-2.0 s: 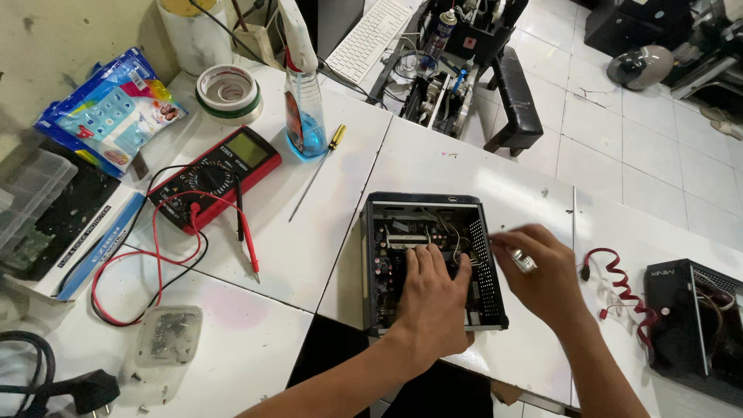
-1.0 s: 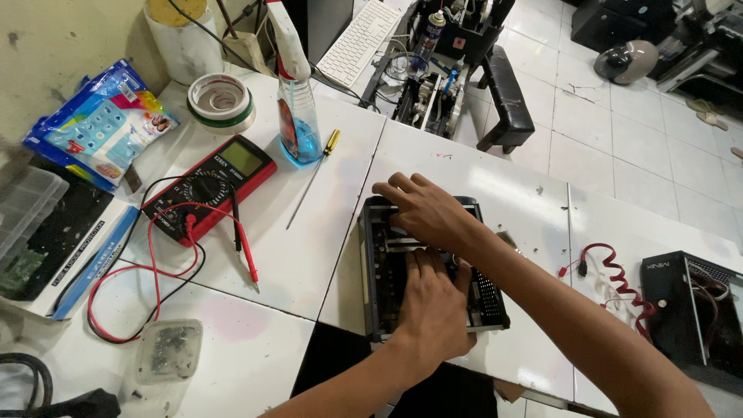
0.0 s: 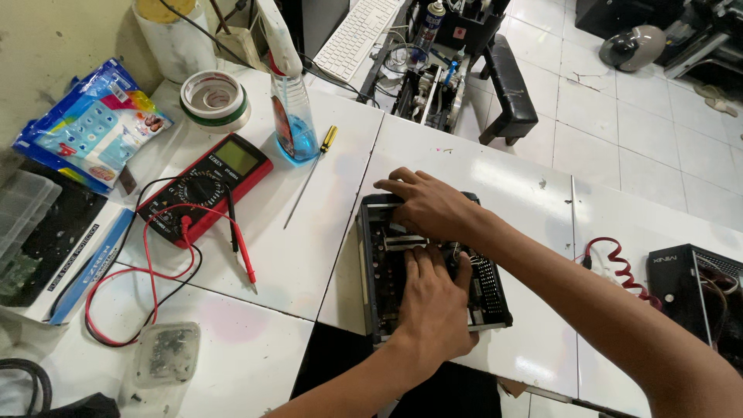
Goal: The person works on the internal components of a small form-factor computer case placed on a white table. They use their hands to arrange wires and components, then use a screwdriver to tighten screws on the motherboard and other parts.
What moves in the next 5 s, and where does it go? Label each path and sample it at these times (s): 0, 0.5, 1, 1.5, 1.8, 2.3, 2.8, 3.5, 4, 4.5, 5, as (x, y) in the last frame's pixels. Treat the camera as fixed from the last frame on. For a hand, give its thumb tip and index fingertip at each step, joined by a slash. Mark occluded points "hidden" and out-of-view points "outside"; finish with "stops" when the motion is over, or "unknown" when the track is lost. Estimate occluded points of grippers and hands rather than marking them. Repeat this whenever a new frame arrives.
right hand: (395, 227)/(398, 228) (398, 225)/(401, 224) (394, 224)/(404, 223) (384, 223)/(391, 230) (385, 223)/(387, 231) (382, 229)/(388, 233) (381, 232)/(377, 229) (380, 235)/(375, 231) (379, 233)/(373, 230) (377, 230)/(375, 228) (379, 227)/(373, 227)

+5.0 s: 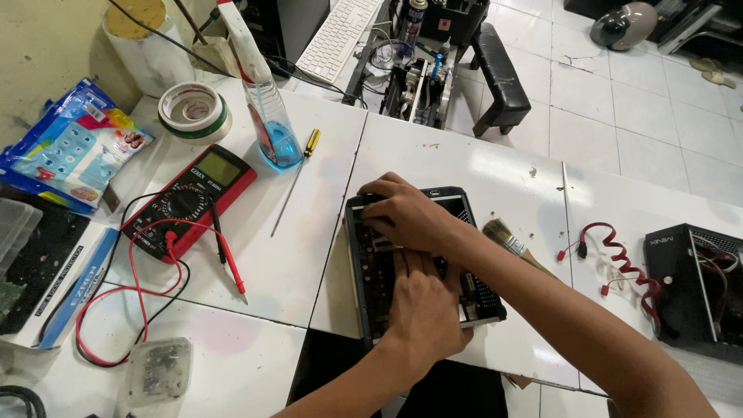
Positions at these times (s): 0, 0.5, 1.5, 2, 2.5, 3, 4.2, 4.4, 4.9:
yellow-handled screwdriver: (300, 175) (300, 175) (300, 175) (300, 175) (300, 175) (298, 182) (446, 192) (438, 196) (433, 196)
right hand: (366, 228)/(361, 228) (511, 260)/(523, 237) (505, 306)/(498, 313) (522, 307)/(508, 319) (459, 209)/(445, 197) (330, 150)/(310, 152) (465, 180)/(457, 187) (454, 189)/(446, 194) (448, 189)/(440, 194)

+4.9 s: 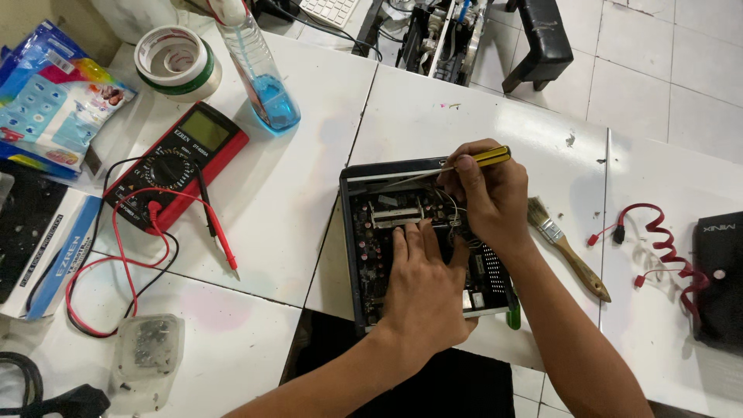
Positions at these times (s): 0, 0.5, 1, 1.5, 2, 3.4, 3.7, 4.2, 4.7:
yellow-handled screwdriver: (445, 171) (440, 171) (441, 169) (441, 167) (415, 130) (412, 145) (400, 149) (396, 149) (381, 154)
right hand: (463, 164)/(454, 168) (458, 165)/(449, 170) (458, 164)/(447, 170) (457, 161)/(446, 168) (404, 118)/(412, 136) (414, 130)/(410, 136) (402, 136)/(401, 141) (398, 135)/(395, 138) (376, 150)/(380, 151)

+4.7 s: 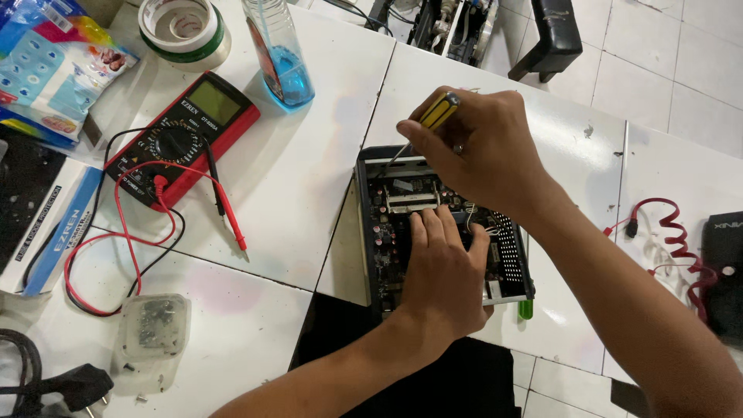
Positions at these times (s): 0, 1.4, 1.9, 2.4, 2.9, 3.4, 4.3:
yellow-handled screwdriver: (419, 131) (405, 123) (396, 122) (381, 143) (384, 130) (383, 140) (385, 137)
right hand: (410, 128)/(413, 129) (383, 129)/(430, 127) (389, 119)/(392, 98) (379, 153)/(380, 140) (370, 118)/(380, 120) (372, 123)/(401, 132) (377, 127)/(391, 119)

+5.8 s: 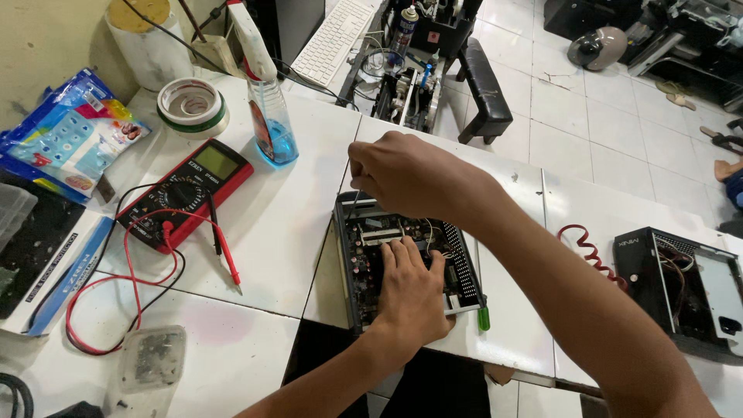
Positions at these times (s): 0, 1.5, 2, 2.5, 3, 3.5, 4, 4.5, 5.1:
yellow-handled screwdriver: (360, 181) (347, 173) (360, 186) (376, 189) (367, 183) (365, 182) (383, 192) (368, 200) (349, 192)
right hand: (358, 184)/(364, 189) (328, 163)/(355, 172) (365, 204)/(352, 182) (384, 195)/(400, 193) (377, 197)/(376, 178) (372, 184)/(381, 177) (391, 206)/(392, 188) (368, 198)/(387, 197) (351, 196)/(361, 192)

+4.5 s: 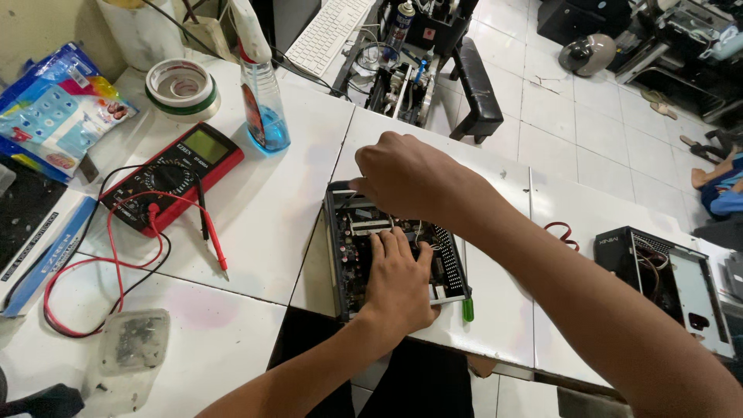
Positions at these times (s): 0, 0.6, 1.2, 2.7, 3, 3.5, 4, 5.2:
yellow-handled screwdriver: (360, 189) (341, 180) (381, 180) (500, 183) (502, 181) (501, 182) (464, 183) (477, 180)
small screw: hidden hidden hidden (484, 210) (476, 210) (436, 187) (383, 155) (400, 164)
left hand: (436, 319)/(422, 254) (438, 320)/(421, 254) (439, 319)/(423, 254) (462, 207)/(462, 213) (466, 212)/(470, 208) (469, 213)/(470, 210) (376, 162)/(375, 159) (389, 169)/(394, 169)
right hand: (360, 187)/(378, 187) (343, 184)/(353, 181) (377, 167)/(386, 181) (514, 202)/(505, 209) (512, 202)/(505, 208) (512, 203)/(505, 208) (482, 196)/(480, 190) (495, 185)/(497, 188)

